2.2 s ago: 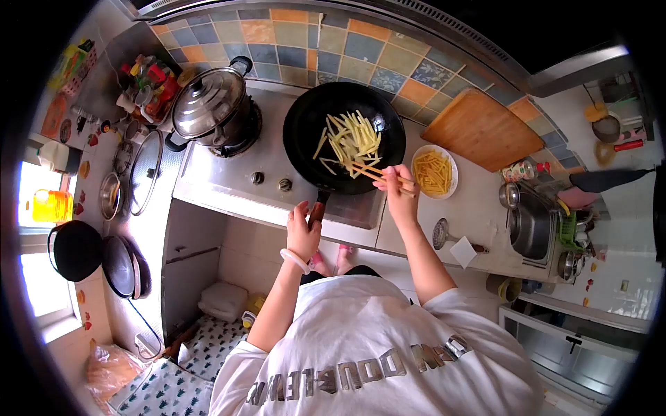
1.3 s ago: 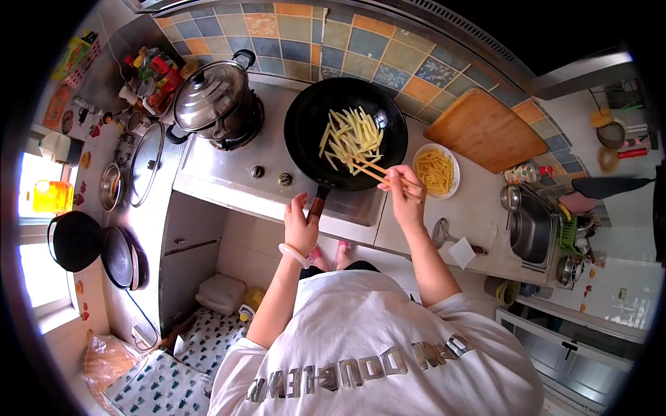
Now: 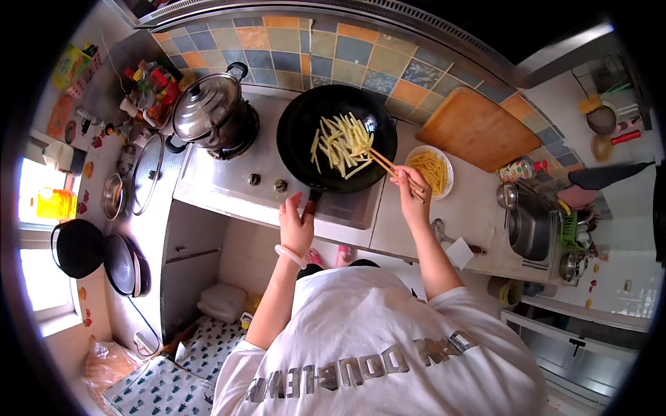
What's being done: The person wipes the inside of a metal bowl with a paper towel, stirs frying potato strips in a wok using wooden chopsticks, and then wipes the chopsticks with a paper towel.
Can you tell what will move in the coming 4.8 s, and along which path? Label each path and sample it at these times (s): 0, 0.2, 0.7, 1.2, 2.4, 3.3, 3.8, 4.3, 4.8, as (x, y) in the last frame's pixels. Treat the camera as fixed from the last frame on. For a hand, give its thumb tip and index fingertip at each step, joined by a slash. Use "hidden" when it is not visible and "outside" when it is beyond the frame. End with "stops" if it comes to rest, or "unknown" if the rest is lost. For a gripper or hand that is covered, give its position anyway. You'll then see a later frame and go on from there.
pair of wooden chopsticks: (394, 172) (400, 167) (383, 173) (369, 166) (343, 173) (374, 165) (363, 155) (372, 162) (375, 150)
pale potato strips: (343, 144) (347, 145) (341, 142) (321, 138) stops
left hand: (307, 211)/(299, 195) (303, 216)/(296, 196) (309, 214)/(307, 192) (293, 212)/(293, 187) (280, 214)/(282, 191) (281, 213)/(286, 191) (283, 213)/(288, 194) stops
right hand: (401, 171)/(397, 170) (407, 173)/(405, 167) (383, 175)/(382, 168) (379, 176)/(377, 170) (345, 171)/(347, 169) (387, 169)/(383, 168) (370, 158)/(367, 154) (386, 160)/(380, 162) (387, 152)/(384, 152)

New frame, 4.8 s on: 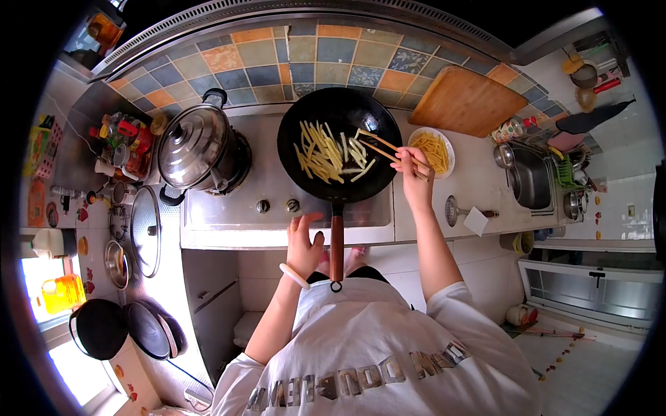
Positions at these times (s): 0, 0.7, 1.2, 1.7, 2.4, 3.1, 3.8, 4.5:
pair of wooden chopsticks: (391, 151) (396, 165) (405, 176) (400, 172) (379, 179) (380, 180) (392, 174) (388, 172)
right hand: (405, 151)/(399, 150) (409, 164)/(403, 164) (422, 166)/(416, 170) (412, 169)/(407, 171) (387, 176)/(382, 174) (390, 178)/(385, 179) (407, 174)/(397, 173) (407, 174)/(397, 174)

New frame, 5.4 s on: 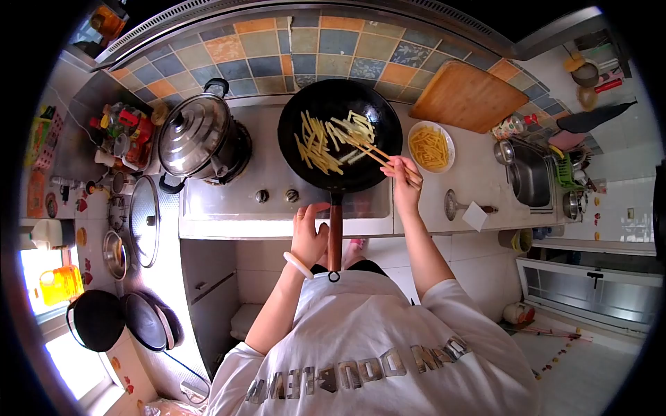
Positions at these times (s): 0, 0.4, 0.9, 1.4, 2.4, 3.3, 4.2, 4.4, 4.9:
pair of wooden chopsticks: (385, 161) (357, 157) (375, 152) (378, 163) (346, 149) (387, 183) (382, 179) (389, 178) (361, 177)
right hand: (399, 160)/(392, 159) (369, 156)/(360, 154) (391, 150)/(382, 152) (392, 158)/(385, 161) (355, 145)/(349, 145) (398, 180)/(392, 179) (394, 176)/(388, 176) (398, 177)/(393, 175) (375, 174)/(368, 175)

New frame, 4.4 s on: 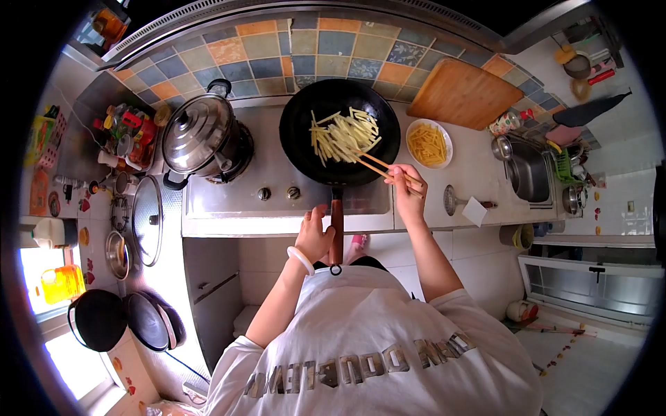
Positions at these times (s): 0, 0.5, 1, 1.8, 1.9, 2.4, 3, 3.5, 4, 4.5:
pair of wooden chopsticks: (388, 171) (361, 170) (361, 169) (343, 153) (348, 152) (391, 166) (392, 149) (353, 168) (357, 163) (363, 162)
right hand: (397, 169)/(391, 168) (374, 166)/(367, 168) (374, 166)/(369, 166) (358, 148)/(353, 153) (359, 149)/(355, 153) (396, 168)/(394, 164) (391, 154)/(390, 148) (363, 169)/(355, 166) (365, 165)/(360, 162) (372, 161)/(365, 161)

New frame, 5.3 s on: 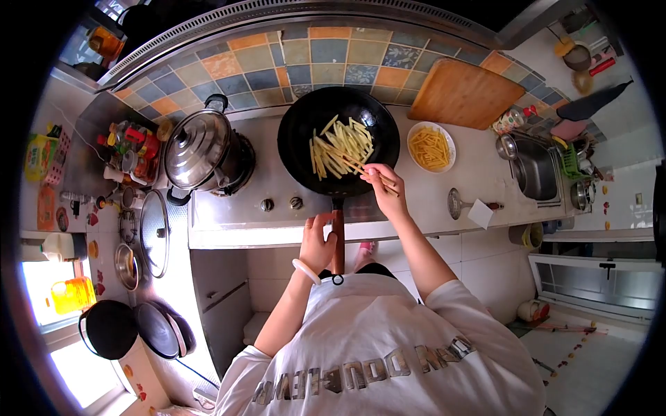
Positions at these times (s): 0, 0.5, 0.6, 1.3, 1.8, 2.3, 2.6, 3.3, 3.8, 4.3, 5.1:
pair of wooden chopsticks: (364, 172) (362, 168) (356, 166) (378, 167) (398, 175) (391, 169) (380, 151) (397, 166) (387, 170) (390, 163) (381, 176)
left hand: (330, 234)/(331, 218) (328, 235)/(330, 219) (328, 235)/(330, 219) (325, 233)/(325, 216) (326, 233)/(326, 215) (321, 236)/(321, 216) (316, 237)/(319, 217) (338, 247)/(338, 228) (343, 251)/(342, 231) (342, 246)/(343, 227) (340, 245)/(340, 227)
right hand: (373, 169)/(367, 168) (365, 164)/(362, 164) (363, 165)/(360, 165) (390, 162)/(385, 165) (407, 176)/(404, 178) (399, 173)/(399, 172) (384, 154)/(383, 152) (403, 162)/(398, 164) (385, 161)/(385, 165) (404, 156)/(401, 166) (389, 172)/(390, 177)

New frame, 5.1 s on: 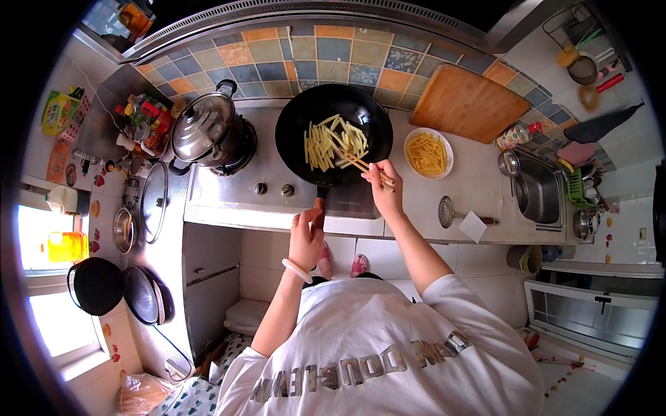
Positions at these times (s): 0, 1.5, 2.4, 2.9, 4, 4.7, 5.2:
pair of wooden chopsticks: (365, 168) (381, 165) (370, 167) (362, 168) (359, 165) (387, 168) (384, 167)
right hand: (373, 165)/(374, 172) (385, 158)/(384, 165) (379, 162)/(378, 169) (370, 164)/(366, 165) (367, 160)/(365, 163) (395, 160)/(397, 169) (391, 161)/(393, 169)

